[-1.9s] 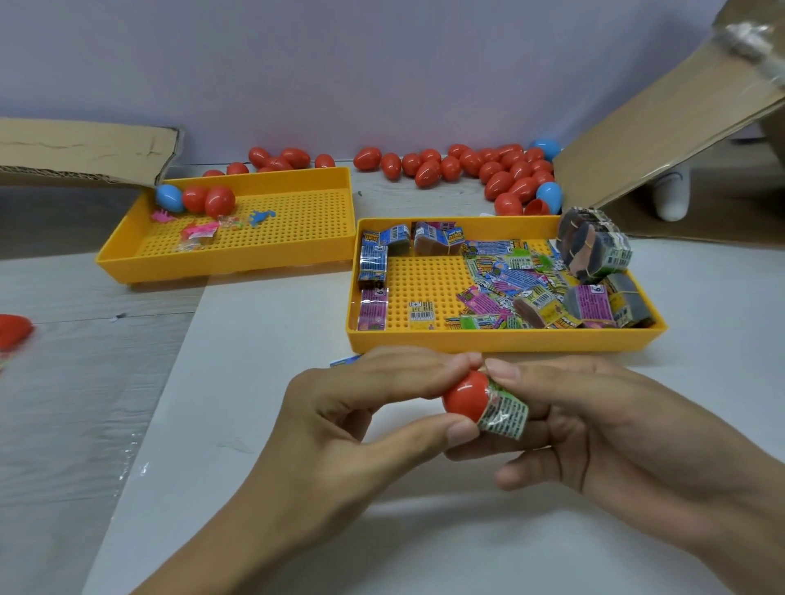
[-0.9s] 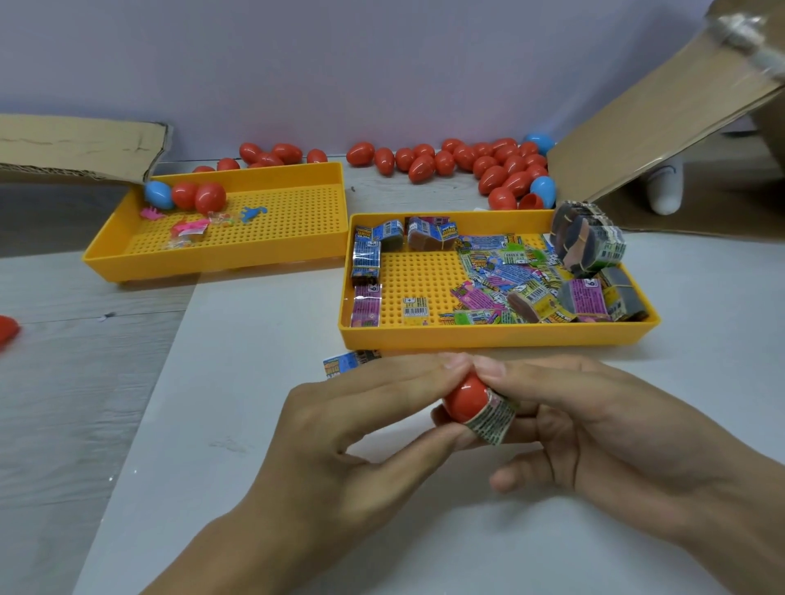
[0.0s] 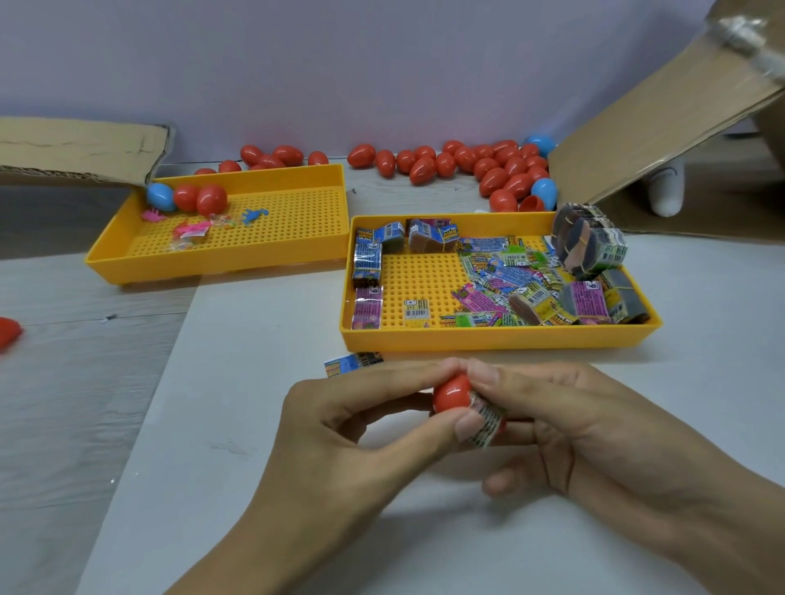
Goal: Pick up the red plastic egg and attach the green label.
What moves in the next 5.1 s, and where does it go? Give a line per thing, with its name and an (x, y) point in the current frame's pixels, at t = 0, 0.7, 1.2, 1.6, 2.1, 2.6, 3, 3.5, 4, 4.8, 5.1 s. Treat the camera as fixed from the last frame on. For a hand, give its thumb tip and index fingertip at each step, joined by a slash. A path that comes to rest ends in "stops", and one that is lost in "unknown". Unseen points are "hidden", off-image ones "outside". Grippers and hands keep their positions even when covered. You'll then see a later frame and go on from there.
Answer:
red plastic egg: (461, 401) (460, 384) (458, 381) (448, 369) (460, 388) (468, 384) (465, 380) (463, 385) (453, 383) outside hidden
green label sleeve: (485, 420) (486, 401) (475, 393) (464, 369) (465, 388) (464, 383) (469, 377) (457, 387) (463, 387) outside hidden
left hand: (469, 419)/(462, 340) (456, 408)/(460, 333) (459, 396)/(463, 340) (446, 382)/(435, 327) (449, 396)/(430, 370) (460, 397)/(444, 359) (465, 404)/(445, 352) (452, 387)/(439, 381) (453, 396)/(464, 359) (427, 385)/(440, 414) (465, 365)/(448, 397)
right hand: (462, 369)/(425, 395) (482, 367)/(438, 371) (479, 377)/(438, 367) (477, 400)/(441, 336) (450, 424)/(443, 342) (459, 419)/(449, 342) (466, 421)/(453, 338) (457, 428)/(455, 290) (495, 385)/(466, 414) outside (570, 204)/(530, 230)

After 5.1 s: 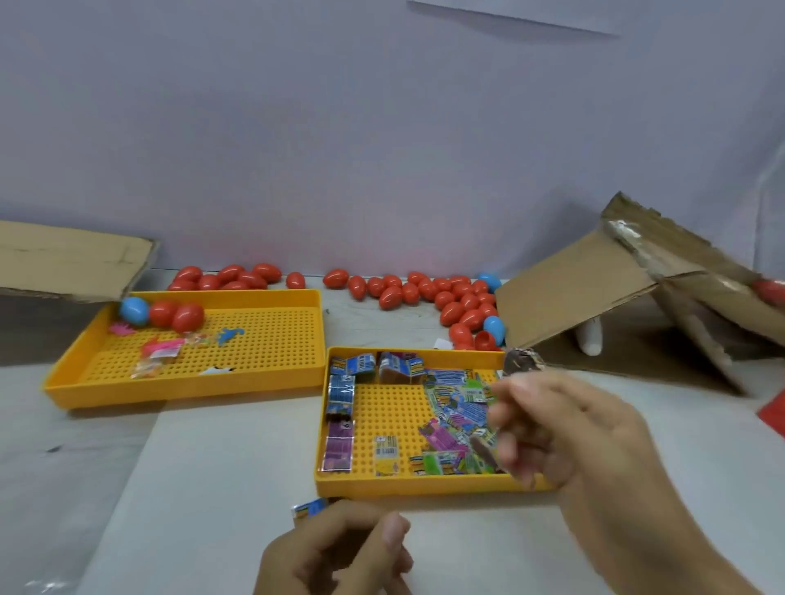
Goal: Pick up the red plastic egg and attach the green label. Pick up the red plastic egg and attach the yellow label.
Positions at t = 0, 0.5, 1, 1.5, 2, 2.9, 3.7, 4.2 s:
red plastic egg: (391, 298) (391, 298) (396, 294) (443, 321) (403, 494) (416, 528) (400, 552) (400, 551)
left hand: (433, 533)/(416, 565) (361, 364)/(361, 368) (397, 305)/(396, 288) (440, 334)/(434, 312) (396, 520)/(392, 453) (400, 547)/(395, 519) (383, 505)/(412, 517) (376, 486)/(384, 545)
right hand: (520, 423)/(487, 408) (401, 529)/(375, 528) (403, 515)/(387, 528) (412, 509)/(392, 525) (444, 506)/(409, 508) (438, 497)/(424, 557) (437, 530)/(423, 545) (427, 531)/(412, 566)

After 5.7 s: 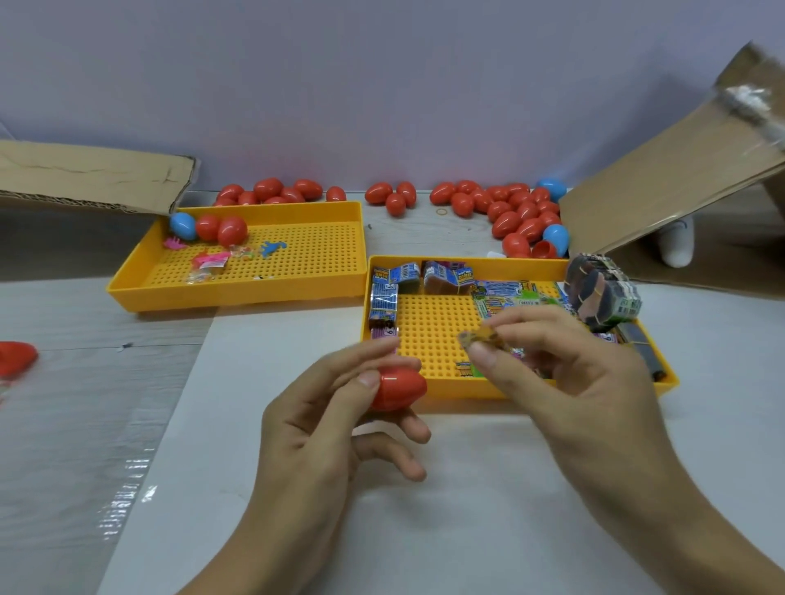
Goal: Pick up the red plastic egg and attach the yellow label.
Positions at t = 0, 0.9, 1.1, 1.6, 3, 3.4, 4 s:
red plastic egg: (396, 388) (416, 417) (422, 424) (425, 420) (435, 421) (429, 422) (447, 436)
yellow label sleeve: (481, 340) (476, 418) (475, 429) (467, 433) (477, 432) (471, 431) (492, 435)
left hand: (388, 385)/(406, 354) (433, 422)/(449, 420) (457, 446)/(462, 448) (450, 449)/(452, 462) (455, 448)/(457, 379) (450, 441)/(451, 377) (470, 452)/(453, 384)
right hand: (463, 359)/(474, 354) (451, 473)/(479, 469) (447, 476)/(472, 467) (483, 454)/(480, 442) (484, 424)/(468, 411) (487, 423)/(460, 387) (489, 435)/(479, 403)

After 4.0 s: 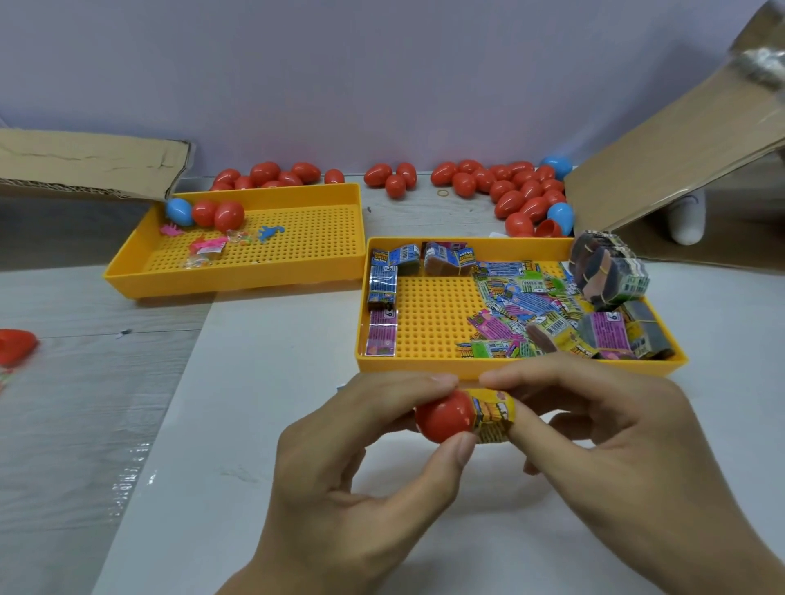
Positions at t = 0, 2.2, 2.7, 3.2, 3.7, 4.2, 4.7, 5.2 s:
red plastic egg: (445, 416) (459, 425) (448, 415) (436, 403) (440, 418) (438, 417) (437, 423) (428, 412)
yellow label sleeve: (492, 415) (499, 435) (499, 428) (474, 402) (473, 413) (479, 409) (473, 411) (470, 407)
right hand: (489, 415)/(478, 382) (474, 431)/(447, 414) (491, 406)/(441, 407) (502, 376)/(486, 390) (501, 438)/(468, 429) (510, 417)/(477, 420) (494, 433)/(448, 425) (499, 397)/(456, 409)

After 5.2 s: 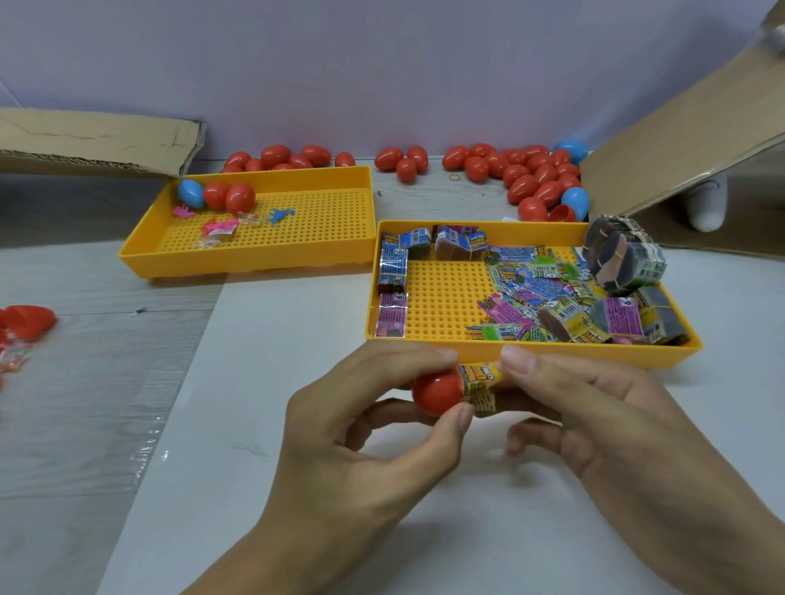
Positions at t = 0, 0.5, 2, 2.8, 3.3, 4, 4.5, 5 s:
red plastic egg: (439, 390) (455, 398) (469, 399) (463, 400) (465, 397) (448, 384) (467, 396) (489, 408)
yellow label sleeve: (481, 385) (494, 403) (507, 402) (498, 394) (494, 388) (483, 379) (504, 401) (529, 427)
left hand: (461, 409)/(455, 356) (470, 416)/(464, 349) (484, 424)/(476, 338) (484, 430)/(470, 356) (475, 426)/(470, 358) (468, 417)/(457, 354) unknown
right hand: (511, 374)/(467, 389) (491, 398)/(500, 385) (487, 377)/(459, 374) (494, 411)/(464, 404) (508, 392)/(463, 404) (502, 379)/(480, 373) unknown

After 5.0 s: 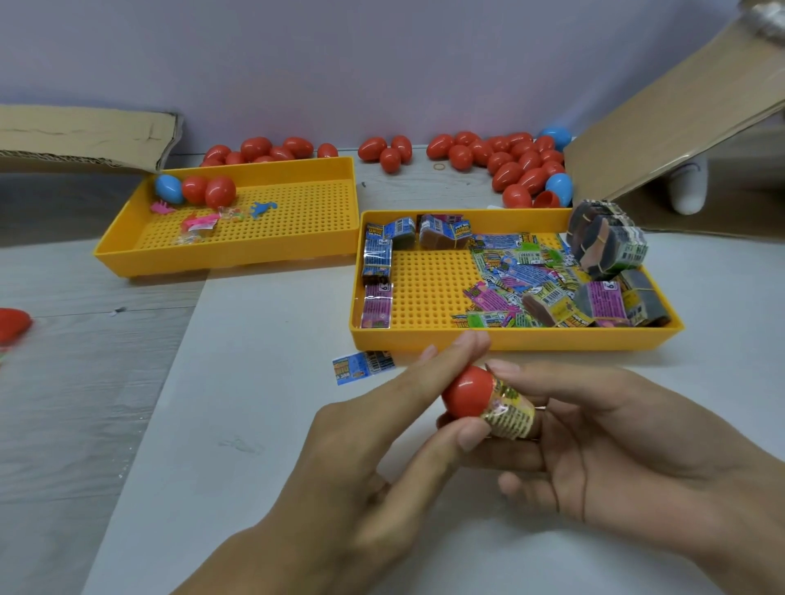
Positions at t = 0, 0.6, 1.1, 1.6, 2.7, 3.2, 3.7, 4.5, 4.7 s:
red plastic egg: (471, 394) (448, 370) (451, 371) (454, 371) (473, 389) (473, 390) (445, 370) (447, 360) (443, 373)
yellow label sleeve: (510, 411) (480, 369) (486, 369) (492, 370) (504, 383) (507, 382) (476, 359) (506, 357) (489, 365)
left hand: (482, 424)/(481, 323) (437, 386)/(444, 342) unknown
right hand: (511, 383)/(442, 380) (455, 425)/(461, 319) unknown

